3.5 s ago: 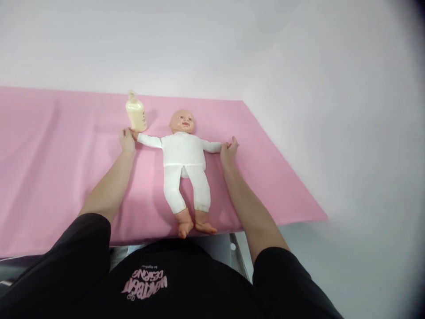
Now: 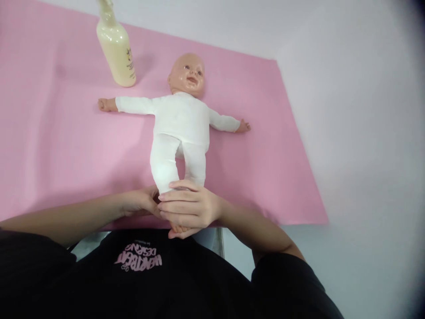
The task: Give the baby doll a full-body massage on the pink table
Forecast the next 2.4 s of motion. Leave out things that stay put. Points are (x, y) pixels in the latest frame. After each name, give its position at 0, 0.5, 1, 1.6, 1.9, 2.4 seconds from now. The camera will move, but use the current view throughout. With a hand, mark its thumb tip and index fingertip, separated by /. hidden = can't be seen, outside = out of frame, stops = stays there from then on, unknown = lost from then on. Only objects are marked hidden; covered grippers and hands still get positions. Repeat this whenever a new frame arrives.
left hand: (165, 225)/(187, 206) (164, 216)/(182, 199) (168, 192)/(183, 186) (165, 187)/(177, 185) (165, 189)/(180, 184) (169, 194)/(181, 184)
right hand: (166, 238)/(161, 215) (166, 238)/(152, 212) (166, 236)/(153, 210) (168, 231)/(156, 206) (166, 227)/(162, 209) (163, 211)/(164, 211)

